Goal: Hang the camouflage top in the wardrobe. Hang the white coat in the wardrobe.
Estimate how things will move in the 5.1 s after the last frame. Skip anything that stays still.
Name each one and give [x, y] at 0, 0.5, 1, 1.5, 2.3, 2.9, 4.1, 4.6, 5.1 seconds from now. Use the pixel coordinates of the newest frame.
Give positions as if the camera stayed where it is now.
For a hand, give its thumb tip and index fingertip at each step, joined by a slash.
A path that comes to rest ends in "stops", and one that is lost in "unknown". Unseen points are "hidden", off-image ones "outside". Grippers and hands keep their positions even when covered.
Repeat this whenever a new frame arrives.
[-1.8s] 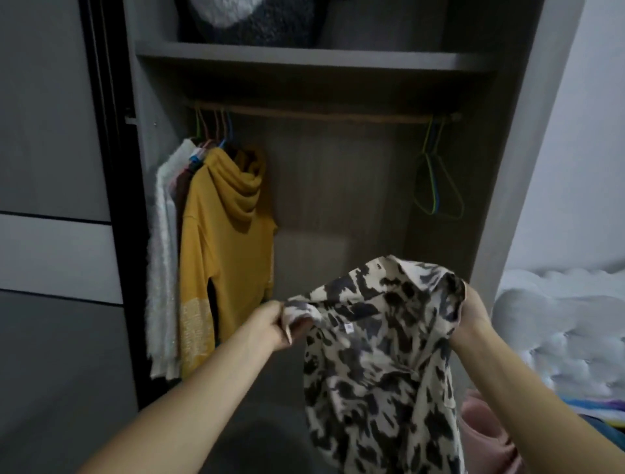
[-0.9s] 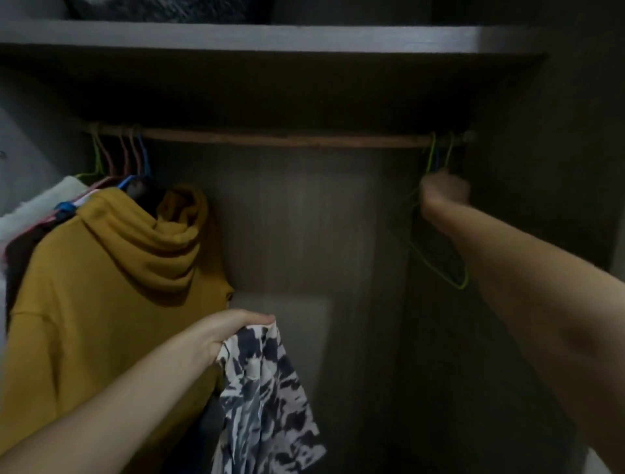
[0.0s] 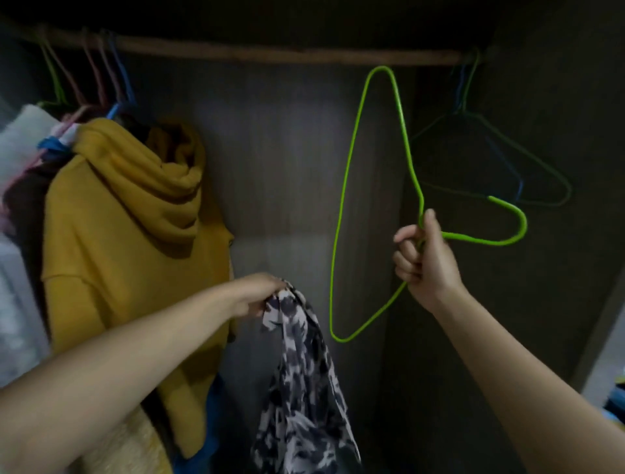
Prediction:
camouflage top: [303, 396] [274, 334] [309, 364] [360, 364] [299, 314] [227, 219] [215, 366] hidden hidden
lime green hanger: [386, 220] [337, 229] [315, 279] [383, 291] [317, 209] [171, 80] hidden hidden hidden
left hand: [286, 287]/[287, 299] [289, 199]/[289, 214] [239, 251]/[241, 261] [314, 265]/[304, 278] [264, 205]/[271, 203] [211, 175]/[206, 153] [499, 426]/[506, 384] outside outside
right hand: [423, 212]/[400, 240] [381, 242]/[365, 296] [338, 269]/[361, 315] [357, 277]/[385, 328] [371, 230]/[355, 231] [200, 90]/[194, 72] [549, 442]/[554, 408] outside outside

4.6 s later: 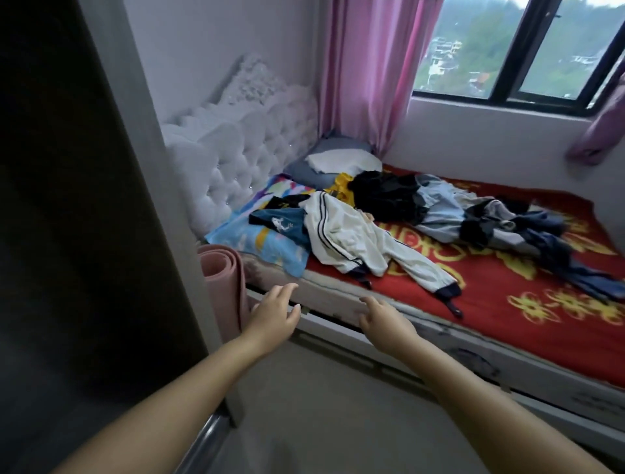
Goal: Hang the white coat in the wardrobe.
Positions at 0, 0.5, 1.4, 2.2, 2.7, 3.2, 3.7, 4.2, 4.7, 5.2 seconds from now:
white coat with navy stripes: [352, 239] [352, 239] [339, 232] [351, 229] [372, 192] [396, 208] [412, 246] [409, 268] [241, 413] [4, 448]
left hand: [297, 302]/[296, 282] [315, 231]/[313, 223] [316, 208]/[311, 206] [346, 205]/[347, 204] [329, 166]/[331, 154] [365, 161]/[367, 147] [420, 192]/[412, 184] [345, 260]/[349, 261] [142, 369]/[103, 363] outside
right hand: [360, 311]/[359, 294] [361, 245]/[361, 240] [341, 202]/[342, 199] [336, 194]/[336, 195] [370, 144]/[370, 145] [403, 151]/[394, 150] [416, 191]/[416, 189] [396, 179]/[400, 196] [221, 246]/[228, 255] [11, 227]/[40, 239]

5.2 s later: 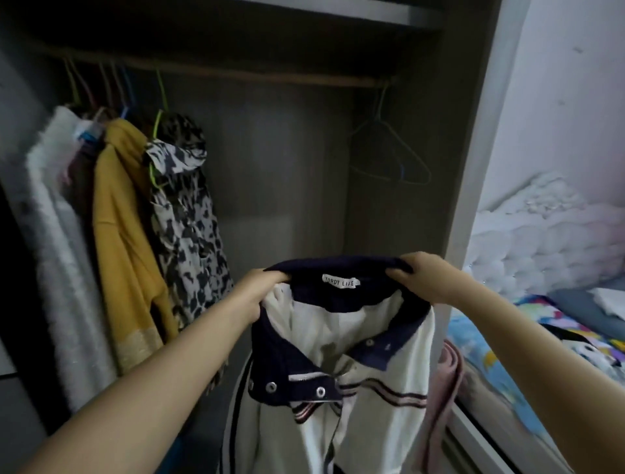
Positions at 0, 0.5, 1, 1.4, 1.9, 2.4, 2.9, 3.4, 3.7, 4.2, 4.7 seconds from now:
white coat with navy stripes: [337, 381] [305, 272] [295, 260] [284, 260] [291, 277] [290, 282] [290, 276] [302, 290] [302, 270] [238, 186] [167, 198]
blue hanger: [386, 151] [386, 151] [375, 137] [379, 127] [365, 179] [321, 179] [310, 233] [309, 236] [301, 207] [218, 94] [145, 108]
left hand: [290, 278]/[291, 282] [295, 226]/[299, 222] [283, 218]/[289, 214] [278, 227]/[281, 221] [282, 232]/[276, 229] [298, 215]/[295, 221] [258, 207]/[262, 204] [288, 234]/[290, 231] [273, 225]/[271, 209] [232, 142]/[217, 131] [130, 142]/[136, 125]
right hand: [385, 270]/[395, 282] [390, 135]/[396, 125] [390, 134]/[392, 136] [392, 123]/[394, 129] [368, 188]/[369, 188] [353, 179]/[340, 180] [321, 240]/[303, 236] [296, 237]/[287, 236] [294, 208]/[284, 201] [213, 103]/[211, 101] [139, 111]/[143, 116]

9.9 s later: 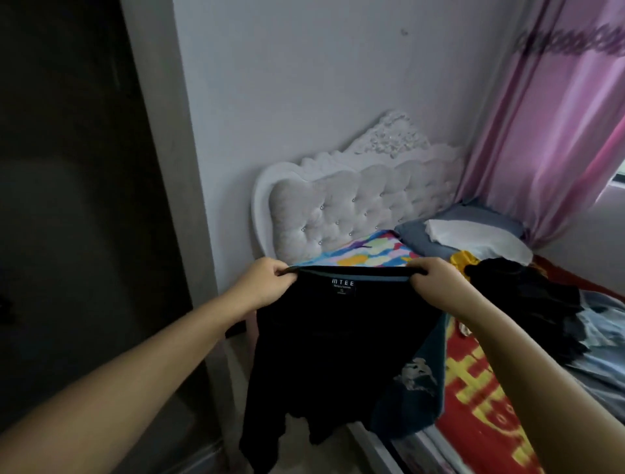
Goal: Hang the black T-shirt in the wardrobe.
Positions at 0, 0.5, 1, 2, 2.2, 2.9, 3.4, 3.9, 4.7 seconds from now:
black T-shirt with teal sleeve: [342, 352] [139, 324] outside outside outside outside outside outside outside
pale green hanger: hidden [127, 57] [127, 57] [12, 126] outside [34, 213] [21, 214] [28, 130] outside
left hand: [294, 271]/[290, 284] [35, 198]/[52, 207] outside outside outside outside outside outside outside
right hand: [414, 277]/[400, 280] [200, 248]/[164, 246] [30, 45]/[38, 41] outside outside outside outside outside outside

